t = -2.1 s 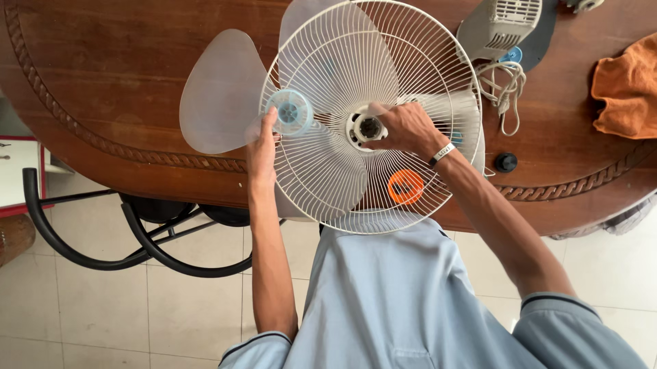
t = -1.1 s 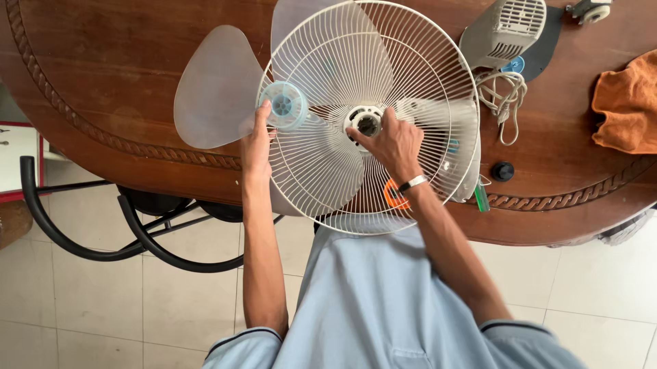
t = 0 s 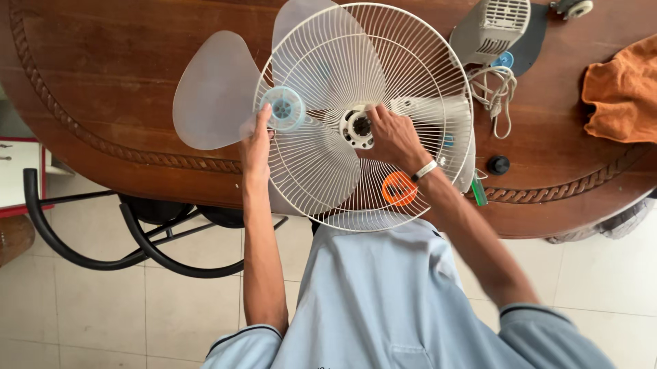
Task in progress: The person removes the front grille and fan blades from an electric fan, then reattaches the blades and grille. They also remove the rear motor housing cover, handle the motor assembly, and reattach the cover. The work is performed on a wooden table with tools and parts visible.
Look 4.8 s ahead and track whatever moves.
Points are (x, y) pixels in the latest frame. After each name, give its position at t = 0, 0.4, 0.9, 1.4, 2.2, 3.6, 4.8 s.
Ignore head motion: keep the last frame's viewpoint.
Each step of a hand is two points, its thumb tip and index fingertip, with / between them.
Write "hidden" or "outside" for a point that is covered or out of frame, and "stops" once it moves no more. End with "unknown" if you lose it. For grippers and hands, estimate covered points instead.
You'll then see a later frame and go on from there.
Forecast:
translucent three-blade propeller: (281, 109) (279, 112) (319, 110) (374, 130) (372, 131) (366, 126) (365, 127)
left hand: (266, 107)/(273, 107) (263, 111)/(268, 108) (301, 117)/(299, 102) (363, 132)/(365, 117) (366, 136)/(353, 119) (362, 124)/(351, 127) (362, 129)/(353, 129)
right hand: (354, 150)/(375, 110) (356, 146)/(373, 117) (373, 151)/(384, 129) (430, 147)/(410, 138) (411, 152)/(410, 149) (408, 140)/(410, 130) (493, 160)/(507, 149)

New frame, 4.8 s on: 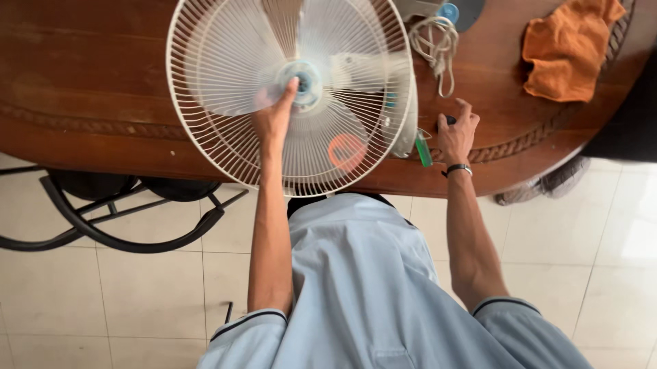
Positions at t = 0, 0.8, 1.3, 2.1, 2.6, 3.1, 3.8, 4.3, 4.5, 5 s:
black blade cap: (448, 122) (444, 100) (280, 84) (277, 72) (286, 77) (277, 72) (284, 75) (281, 72) (281, 71) (275, 68)
left hand: (295, 86)/(291, 87) (289, 92)/(290, 94) (284, 90)/(285, 87) (276, 84)/(285, 82) (274, 81)/(287, 85) stops
right hand: (443, 122)/(456, 110) (434, 104)/(453, 95) (289, 100)/(289, 67) (285, 94)/(291, 65) (279, 81)/(315, 97) (289, 85)/(307, 71) (284, 66)/(316, 94) (293, 90)/(297, 69) (288, 88)/(299, 66) (283, 85)/(291, 52)

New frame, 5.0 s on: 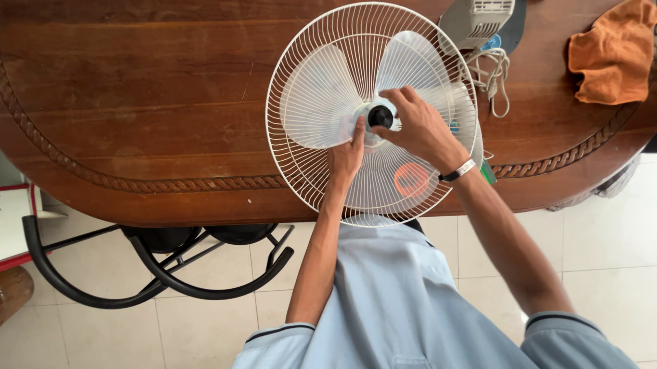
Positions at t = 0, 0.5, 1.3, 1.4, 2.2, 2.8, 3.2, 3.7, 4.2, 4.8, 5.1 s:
right hand: (378, 130)/(384, 100) (386, 135)/(380, 113) (380, 138)/(382, 111) (376, 128)/(394, 109) (379, 144)/(380, 103) (378, 134)/(389, 104) (378, 131)/(400, 100) (378, 127)/(400, 113) (379, 127)/(398, 116) (394, 133)/(384, 103) (386, 134)/(388, 112)

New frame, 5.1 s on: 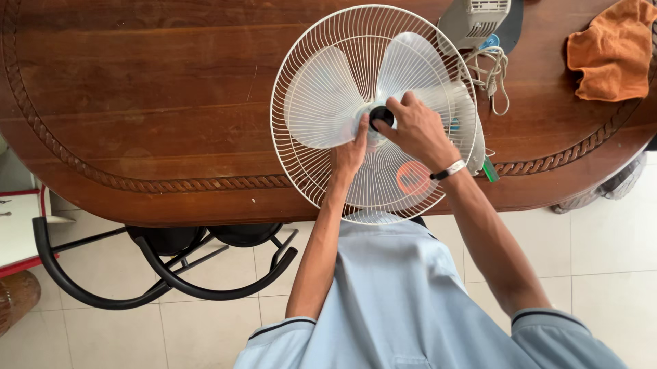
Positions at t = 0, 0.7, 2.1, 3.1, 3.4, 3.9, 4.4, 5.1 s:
black blade cap: (381, 119) (377, 118) (380, 113) (381, 120) (383, 129) (383, 129) (386, 131) (377, 83)
left hand: (365, 121)/(363, 121) (366, 120)/(366, 123) (368, 117)/(366, 117) (368, 121)/(364, 127) (369, 126)/(370, 133) (363, 126)/(368, 131) (364, 129)/(365, 131) (357, 129)/(360, 133)
right hand: (385, 129)/(387, 108) (374, 120)/(396, 109) (376, 119)/(400, 115) (374, 124)/(395, 121) (378, 136)/(389, 120) (378, 138)/(391, 119) (379, 139)/(387, 122) (450, 61)/(452, 69)

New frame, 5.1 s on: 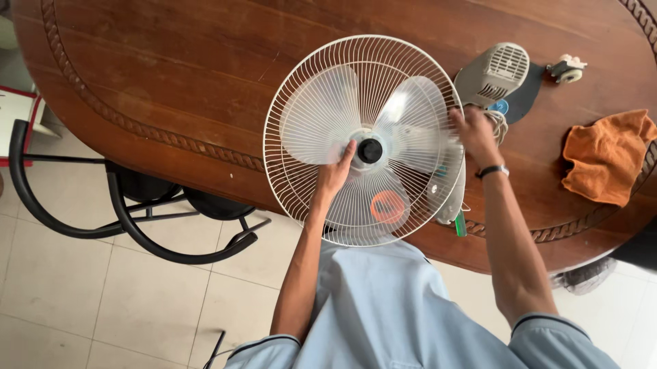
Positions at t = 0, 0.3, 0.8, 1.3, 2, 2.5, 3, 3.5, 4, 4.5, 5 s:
white electric fan with wire grille: (365, 141) (368, 138) (393, 81) (392, 82) (385, 94) (384, 93) (410, 78) (401, 107) (375, 148) (377, 161) (379, 120)
translucent three-blade propeller: (368, 149) (369, 147) (385, 85) (385, 88) (391, 90) (391, 90) (391, 90) (380, 120) (357, 161) (361, 162) (361, 102)
left hand: (351, 145)/(353, 150) (351, 141)/(350, 139) (363, 72)/(363, 74) (360, 74)/(361, 81) (330, 61)/(299, 52) outside outside (333, 115)/(328, 84) (303, 168)/(278, 143) (318, 212)/(290, 183) (316, 164)/(318, 160)
right hand: (453, 111)/(454, 119) (463, 113)/(456, 117) (498, 97)/(487, 99) (487, 101)/(477, 103) (480, 112)/(471, 112) (478, 118)/(469, 119) (462, 130)/(482, 117) (459, 159)/(474, 147) (442, 192)/(462, 180) (453, 206)/(444, 196) (437, 171)/(439, 162)

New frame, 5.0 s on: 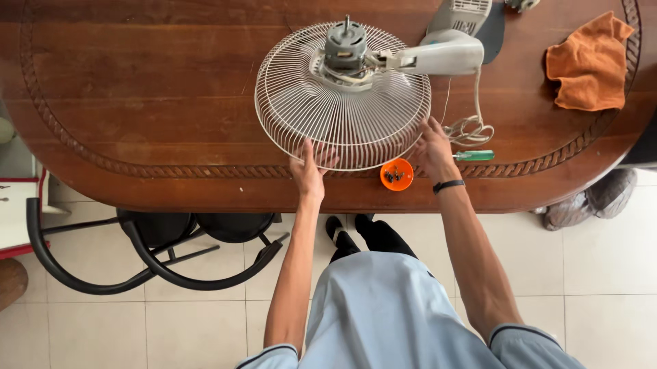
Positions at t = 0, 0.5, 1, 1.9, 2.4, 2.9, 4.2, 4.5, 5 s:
white electric fan with wire grille: (355, 86) (347, 74) (346, 75) (349, 57) stops
vented motor housing cover: (462, 15) (462, 15) (462, 15) outside (472, 2) (467, 19) stops
small black capacitor with wires: (292, 7) (292, 7) (292, 7) (292, 7) (292, 7) (292, 7) (357, 97) (364, 108) (378, 95)
left hand: (306, 140)/(308, 140) (300, 145)/(300, 146) (299, 141)/(296, 145) (338, 61)/(319, 51) (311, 56)/(305, 47) (282, 11)/(275, 7) (334, 74)/(342, 75) (340, 88)/(346, 90) (350, 93)/(351, 91)
right hand: (424, 119)/(425, 114) (404, 121)/(415, 109) (402, 118)/(407, 109) (445, 5)/outside (459, 6)/outside (465, 30)/(501, 7) (352, 85)/(353, 77) (363, 99)/(364, 91) (359, 82)/(367, 63)

